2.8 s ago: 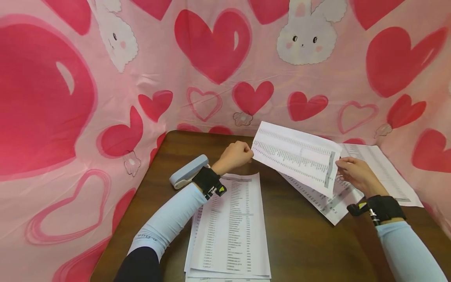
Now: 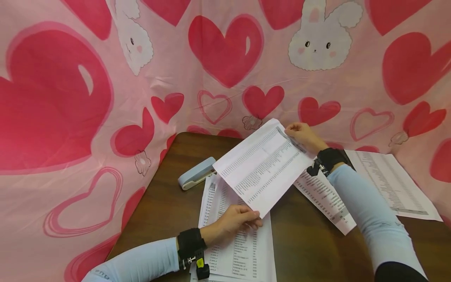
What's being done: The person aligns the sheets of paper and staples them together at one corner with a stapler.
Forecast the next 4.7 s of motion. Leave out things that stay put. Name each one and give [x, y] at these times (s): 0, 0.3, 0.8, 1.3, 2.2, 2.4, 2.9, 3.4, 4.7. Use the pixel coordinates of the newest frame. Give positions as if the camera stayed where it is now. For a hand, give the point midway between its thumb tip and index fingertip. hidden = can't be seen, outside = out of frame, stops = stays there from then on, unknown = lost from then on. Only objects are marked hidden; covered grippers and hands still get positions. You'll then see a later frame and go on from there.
printed paper sheet: [263, 167] [259, 177] [254, 191] [246, 207] [243, 220] [241, 221] [246, 233] stops
left hand: [257, 220] [266, 236] [274, 253] [274, 270] [274, 281] unknown
right hand: [283, 131] [270, 135] [251, 143] [235, 161] [227, 172] [226, 173] [231, 170] [241, 160] [295, 159]

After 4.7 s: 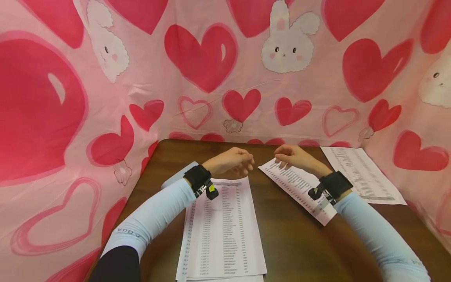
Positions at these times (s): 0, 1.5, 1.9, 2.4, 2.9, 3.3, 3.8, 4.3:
printed paper sheet: [303, 184] [303, 184] [303, 184] [298, 175] [296, 181] [295, 181] [293, 177] [292, 174]
left hand: [250, 162] [264, 174] [272, 187] [274, 188] [276, 189] [278, 188] [269, 180] [264, 172]
right hand: [273, 157] [316, 163] [317, 165] [319, 169] [317, 176] [318, 179] [318, 180] [315, 178]

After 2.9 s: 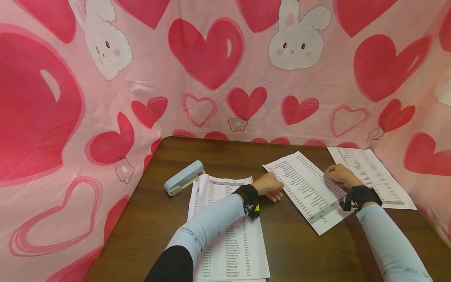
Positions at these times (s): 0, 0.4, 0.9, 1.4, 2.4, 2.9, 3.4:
printed paper sheet: [309, 188] [307, 187] [304, 183] [300, 178] [290, 195] [280, 203] [271, 212]
left hand: [281, 190] [283, 189] [274, 181] [269, 173] [262, 175] [255, 176] [250, 179]
right hand: [324, 178] [324, 181] [325, 181] [322, 179] [278, 155] [259, 161] [258, 172]

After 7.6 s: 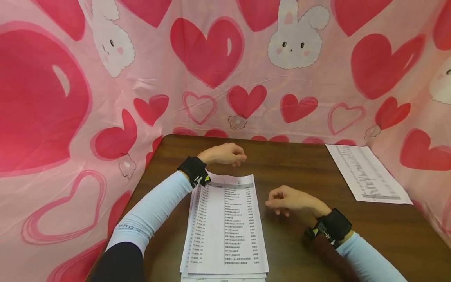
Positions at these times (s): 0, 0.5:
left hand: [242, 162] [266, 168]
right hand: [268, 210] [295, 189]

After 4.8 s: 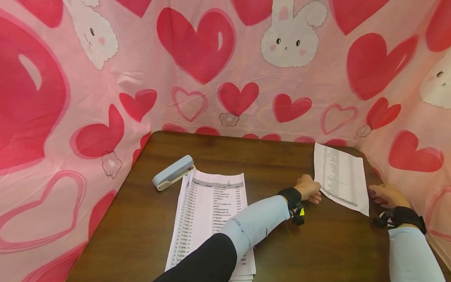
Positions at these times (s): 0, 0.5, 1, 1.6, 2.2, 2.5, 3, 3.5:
printed paper sheet: [342, 178] [329, 177] [314, 165] [314, 159] [312, 161] [308, 160] [289, 157] [268, 160]
left hand: [317, 191] [304, 172] [303, 148] [308, 135] [292, 129] [265, 131] [241, 132] [228, 119]

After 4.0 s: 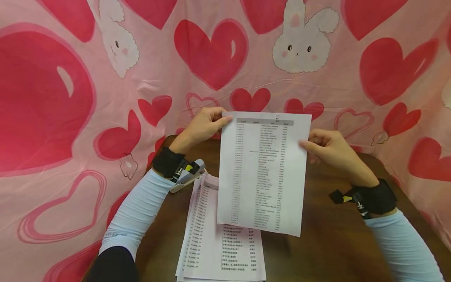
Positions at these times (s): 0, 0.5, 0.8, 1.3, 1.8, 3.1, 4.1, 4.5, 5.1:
printed paper sheet: [263, 172] [250, 188] [240, 203] [232, 217] [228, 222] [226, 227] hidden hidden hidden
stack of printed papers: [221, 237] [221, 237] [221, 237] [221, 237] [221, 237] [221, 237] [222, 236] [228, 230] [253, 206]
left hand: [229, 122] [222, 136] [215, 151] [208, 167] [204, 174] [189, 189] [199, 191] [201, 179] [210, 156]
right hand: [300, 146] [285, 161] [273, 175] [263, 188] [255, 196] [260, 200] [254, 203] [255, 194] [275, 158]

